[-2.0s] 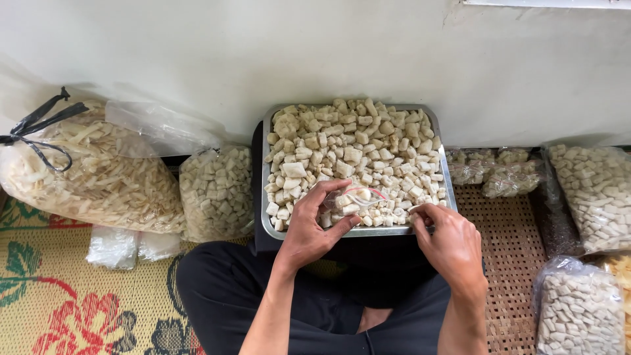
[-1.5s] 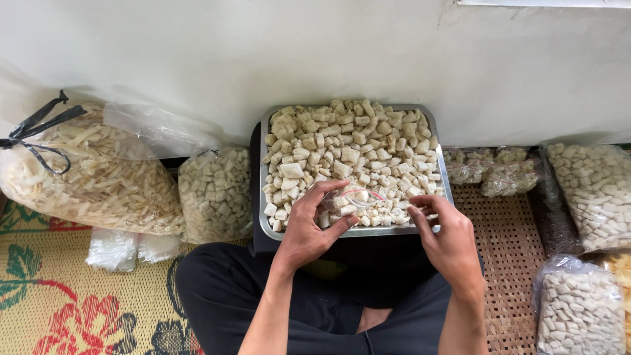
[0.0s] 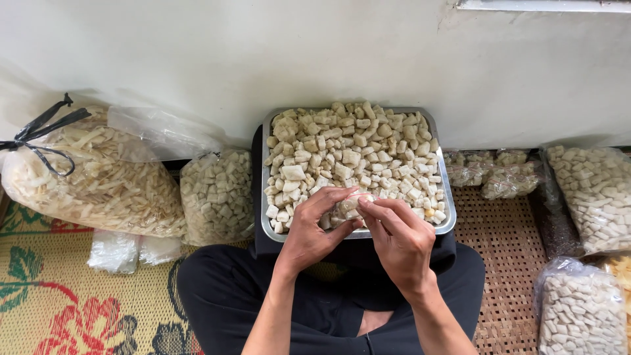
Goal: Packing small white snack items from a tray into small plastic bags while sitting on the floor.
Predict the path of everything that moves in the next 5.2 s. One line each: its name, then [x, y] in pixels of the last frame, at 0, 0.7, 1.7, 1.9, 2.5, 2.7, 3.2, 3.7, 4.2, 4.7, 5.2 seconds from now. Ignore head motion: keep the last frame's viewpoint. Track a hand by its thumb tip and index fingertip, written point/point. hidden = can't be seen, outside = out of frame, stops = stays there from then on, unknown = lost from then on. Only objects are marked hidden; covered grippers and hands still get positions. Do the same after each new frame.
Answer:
small zip bag filled with snacks: [349, 206] [352, 205] [354, 199] [355, 196] [351, 191] [350, 191] [351, 192] [353, 196] stops
white snack piece: hidden hidden hidden hidden hidden hidden [389, 187] [374, 191] hidden hidden hidden
left hand: [363, 221]/[361, 191] [362, 225]/[359, 185] [363, 223]/[349, 177] [360, 219]/[348, 178] [357, 215]/[340, 172] [355, 212]/[339, 172] [357, 213]/[344, 175] [357, 216]/[347, 178] stops
right hand: [360, 202]/[356, 204] [371, 209]/[379, 205] [382, 200]/[381, 197] [385, 198]/[388, 186] [346, 229]/[355, 219] [358, 217]/[364, 218] [395, 193]/[400, 181] [379, 194]/[380, 189] [378, 198]/[376, 196] [368, 196]/[369, 197] [371, 193]/[372, 193]

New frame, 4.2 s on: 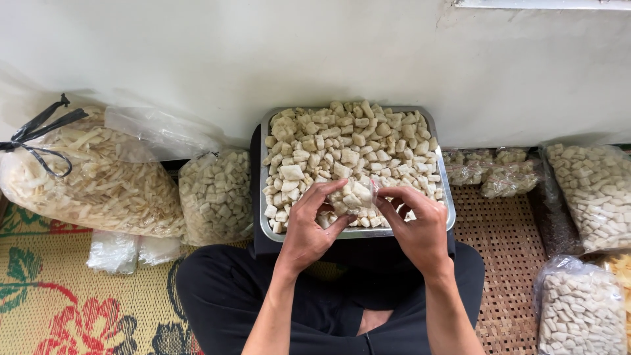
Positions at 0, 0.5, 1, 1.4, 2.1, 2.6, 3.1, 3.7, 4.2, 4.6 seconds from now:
left hand: [357, 216]/[348, 178] [358, 218]/[350, 178] [362, 222]/[350, 176] [355, 217]/[341, 174] [361, 222]/[352, 181] [349, 210]/[335, 172] [351, 212]/[337, 173] [353, 216]/[344, 178] stops
right hand: [377, 197]/[375, 196] [366, 195]/[367, 197] [369, 192]/[370, 192] [375, 206]/[376, 199] [376, 194]/[376, 195] [391, 213]/[392, 204] [387, 203]/[382, 193] [382, 194]/[381, 189] [370, 200]/[371, 198] [362, 199]/[363, 196]

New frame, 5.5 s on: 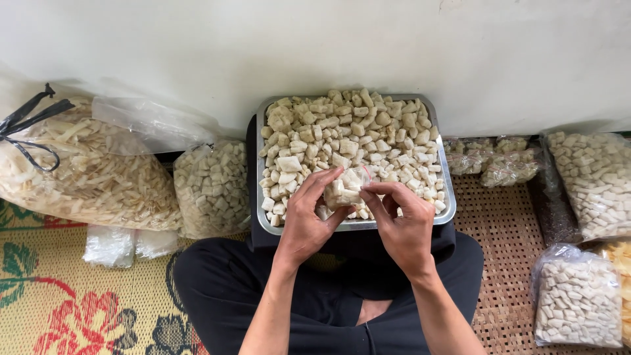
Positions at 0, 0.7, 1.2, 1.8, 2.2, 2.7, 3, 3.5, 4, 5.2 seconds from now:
white snack piece: hidden hidden [405, 142] [393, 152] [369, 188] hidden hidden hidden hidden hidden
right hand: [362, 188]/[362, 191] [385, 180]/[383, 179] [403, 146]/[409, 130] [392, 165]/[401, 145] [380, 190]/[380, 181] [367, 198]/[367, 184] [365, 195]/[372, 181] [360, 182]/[364, 188] [367, 181]/[371, 187] [350, 202]/[364, 164]

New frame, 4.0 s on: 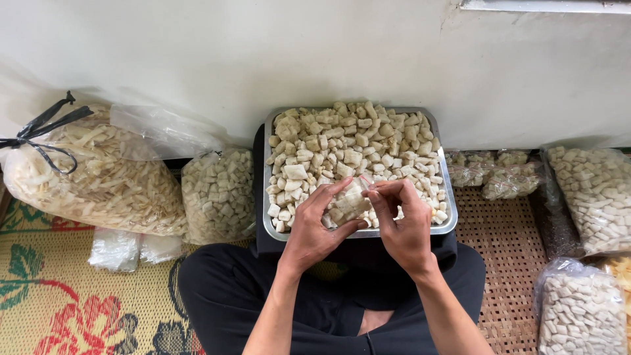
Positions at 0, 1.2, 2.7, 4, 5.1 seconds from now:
small zip bag filled with snacks: [350, 201] [350, 199] [488, 177] [479, 181] [468, 187]
left hand: [368, 223]/[355, 175] [364, 224]/[348, 184] [364, 229]/[344, 183] [364, 225]/[349, 186] [349, 209]/[327, 225]
right hand: [370, 189]/[374, 195] [353, 210]/[368, 173] [469, 182]/[486, 185] [461, 190]/[481, 191] [483, 247]/[456, 249]

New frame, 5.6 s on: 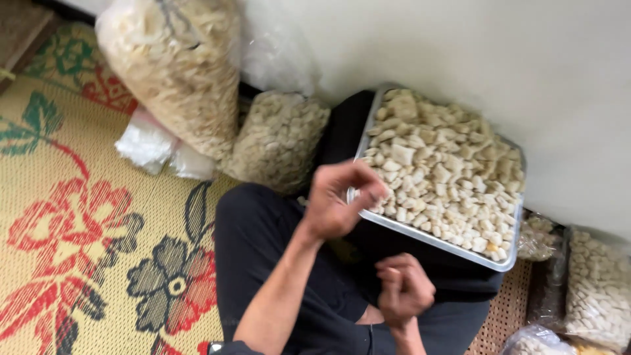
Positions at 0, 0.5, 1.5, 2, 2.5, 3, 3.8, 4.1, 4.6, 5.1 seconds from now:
bunch of empty zip bags: [147, 142] [147, 142] [147, 142] [218, 147] [217, 136] [219, 144] [212, 145] [211, 142] [205, 154] [305, 144]
left hand: [380, 192]/[380, 193] [265, 174]/[259, 171] [245, 160]/[235, 168] [217, 149]/[198, 149] [219, 140]/[211, 141] [216, 153]/[200, 145] [219, 150]/[215, 145] [219, 144]/[209, 145] [199, 163]/[199, 157] [296, 169]/[288, 142]
right hand: [389, 268]/[382, 277] [313, 204]/[324, 184] [335, 213]/[334, 205] [330, 209]/[332, 207] [333, 209]/[333, 207] [335, 207]/[334, 205] [339, 212]/[337, 207] [340, 213]/[338, 206] [339, 211]/[338, 206] [370, 269]/[363, 240]

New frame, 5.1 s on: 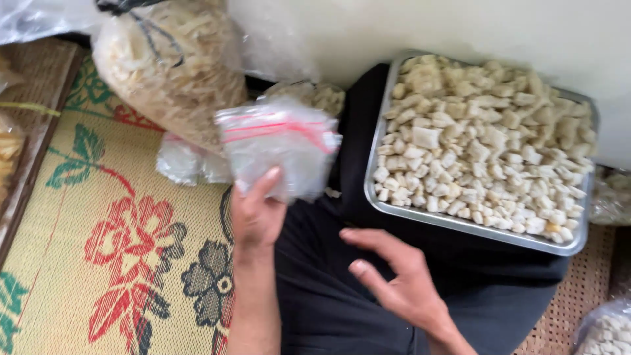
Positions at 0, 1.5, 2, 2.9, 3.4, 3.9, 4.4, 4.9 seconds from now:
bunch of empty zip bags: [279, 148] [467, 88] [484, 81] [475, 71] [489, 79] [456, 87] [474, 86] [474, 86]
single empty zip bag: hidden hidden hidden hidden hidden [435, 81] [430, 139] [453, 219]
left hand: [273, 175]/[263, 148] [441, 110]/[442, 86] [457, 85]/[457, 78] [502, 118]/[496, 97] [472, 91]/[479, 89] [418, 92]/[411, 89] [410, 151]/[413, 143] [449, 237]/[456, 208]
right hand: [357, 268]/[347, 240] [476, 92]/[502, 99] [508, 89]/[511, 101] [500, 107]/[493, 98] [495, 101]/[506, 90] [470, 89]/[478, 88] [453, 118]/[481, 79] [471, 222]/[504, 176]

